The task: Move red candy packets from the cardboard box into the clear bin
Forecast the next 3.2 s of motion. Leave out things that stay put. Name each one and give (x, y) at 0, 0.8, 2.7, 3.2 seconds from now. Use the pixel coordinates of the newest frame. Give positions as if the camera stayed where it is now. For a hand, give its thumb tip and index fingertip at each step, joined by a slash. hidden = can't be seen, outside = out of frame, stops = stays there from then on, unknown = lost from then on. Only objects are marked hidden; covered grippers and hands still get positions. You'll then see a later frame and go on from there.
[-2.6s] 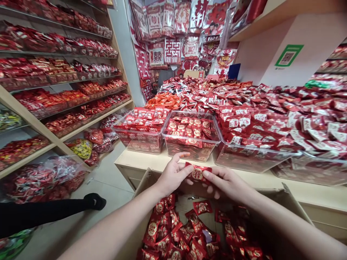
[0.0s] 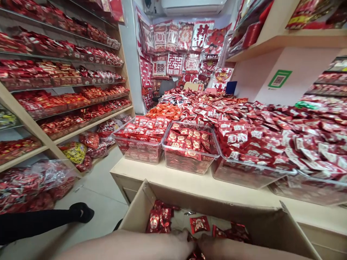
red candy packet: hidden (187, 225) (195, 189) (189, 183)
left hand: outside/(192, 249) (182, 227)/(190, 227) (195, 192)/(199, 193) (192, 186)/(189, 171)
right hand: outside/(198, 252) (205, 249)/(204, 245) (185, 127)/(187, 128) (186, 132)/(189, 134)

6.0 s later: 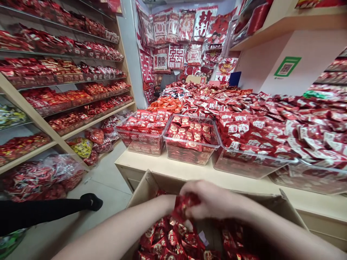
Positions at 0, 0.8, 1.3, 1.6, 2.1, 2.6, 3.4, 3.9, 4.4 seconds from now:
red candy packet: (185, 206) (204, 167) (193, 162) (194, 165) (193, 113) hidden hidden hidden hidden
red candy packet: hidden (190, 178) (183, 185) (183, 191) (186, 191) (189, 205) (186, 198) (187, 177) (190, 164)
left hand: (196, 223)/(195, 208) (195, 180)/(198, 175) (188, 166)/(191, 167) (190, 168)/(192, 173) (187, 168)/(192, 176) (193, 180)/(196, 189) (188, 179)/(193, 180) (183, 164)/(185, 159) (184, 162)/(180, 152)
right hand: (191, 218)/(182, 207) (202, 160)/(203, 165) (195, 167)/(198, 164) (198, 161)/(199, 161) (195, 117)/(199, 110) unknown

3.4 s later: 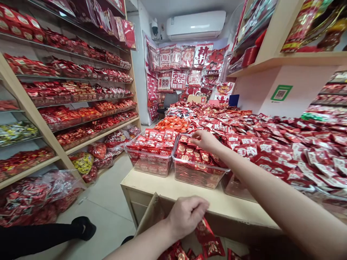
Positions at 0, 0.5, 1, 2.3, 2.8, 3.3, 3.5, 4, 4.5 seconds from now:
red candy packet: (204, 230) (203, 205) (205, 189) (207, 136) hidden hidden hidden hidden hidden
left hand: (205, 206)/(210, 208) (198, 188)/(199, 182) (199, 186)/(194, 174) (200, 196)/(201, 199) (201, 198)/(202, 201) (201, 198)/(202, 201) (201, 198)/(202, 201) (215, 241)/(213, 244) outside
right hand: (192, 143)/(193, 141) (206, 203)/(208, 209) (213, 199)/(209, 196) (212, 138)/(211, 140) (209, 150)/(210, 147) (201, 144)/(204, 142) (204, 145)/(207, 143) (210, 181)/(205, 185) outside

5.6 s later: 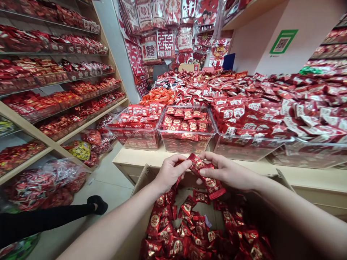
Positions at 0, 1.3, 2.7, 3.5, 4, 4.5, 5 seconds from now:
red candy packet: (197, 165) (194, 159) (203, 171) (198, 163) (195, 168) (192, 157) (191, 161)
red candy packet: (213, 184) (220, 178) (212, 195) (196, 183) (194, 182) (181, 170) (183, 170)
red candy packet: hidden (178, 164) hidden hidden (186, 191) (169, 175) (169, 179)
left hand: (191, 162)/(189, 165) (186, 160)/(188, 165) (205, 188)/(208, 191) (199, 174)/(201, 172) (194, 176)/(192, 179) (176, 154)/(182, 163) (184, 159)/(183, 165)
right hand: (201, 172)/(196, 165) (201, 160)/(203, 160) (198, 154)/(200, 164) (200, 160)/(203, 162) (212, 171)/(191, 163) (207, 165)/(201, 166) (202, 171)/(197, 172)

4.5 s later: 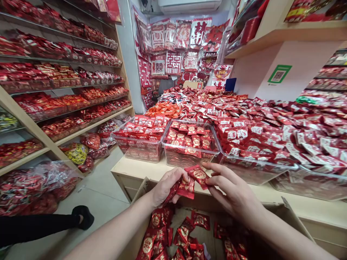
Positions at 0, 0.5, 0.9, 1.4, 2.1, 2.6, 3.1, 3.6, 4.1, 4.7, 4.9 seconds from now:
red candy packet: (198, 176) (196, 179) (193, 144) (197, 123) (198, 122) hidden hidden hidden hidden hidden hidden
red candy packet: (186, 188) (187, 188) (186, 182) (187, 185) (183, 178) (189, 178) (197, 184) (195, 178) (199, 174) (189, 125) hidden
red candy packet: (172, 192) (172, 197) (172, 200) (172, 204) (171, 196) (181, 187) (186, 176) (183, 174) (182, 189) (176, 188) (178, 191)
left hand: (182, 170)/(187, 181) (189, 176)/(187, 182) (189, 178)/(187, 182) (190, 182)/(188, 186) (182, 175)/(185, 179) (196, 190)/(187, 161) (190, 177)/(190, 169) (191, 179)/(193, 177) (192, 191)/(197, 175) (186, 187)/(191, 178) (189, 189)/(194, 181)
right hand: (213, 186)/(207, 186) (208, 191)/(202, 192) (202, 157)/(198, 157) (197, 128)/(199, 126) (198, 128)/(200, 126) (196, 182)/(193, 178) (205, 181)/(198, 179) (201, 180)/(197, 174) (196, 180)/(198, 171) (191, 125)/(192, 128) (188, 132)/(192, 132)

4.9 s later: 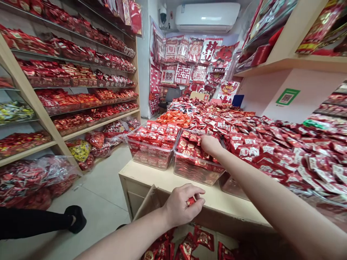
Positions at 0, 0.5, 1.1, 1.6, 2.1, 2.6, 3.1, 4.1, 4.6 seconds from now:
red candy packet: (191, 201) (185, 194) (199, 187) (199, 185) (202, 191) (195, 183) (195, 132) (195, 136) hidden
left hand: (202, 201)/(207, 193) (187, 174)/(187, 174) (195, 177)/(197, 181) (201, 184)/(199, 171) (204, 188)/(198, 171) (188, 173)/(189, 178) (194, 182)/(193, 181) (196, 189)/(197, 184) outside/(209, 258)
right hand: (199, 142)/(203, 142) (193, 185)/(194, 183) (202, 189)/(205, 192) (212, 187)/(204, 183) (207, 184)/(206, 181) (206, 196)/(203, 197) (198, 132)/(196, 133) (199, 140)/(200, 137) (211, 256)/(207, 257)

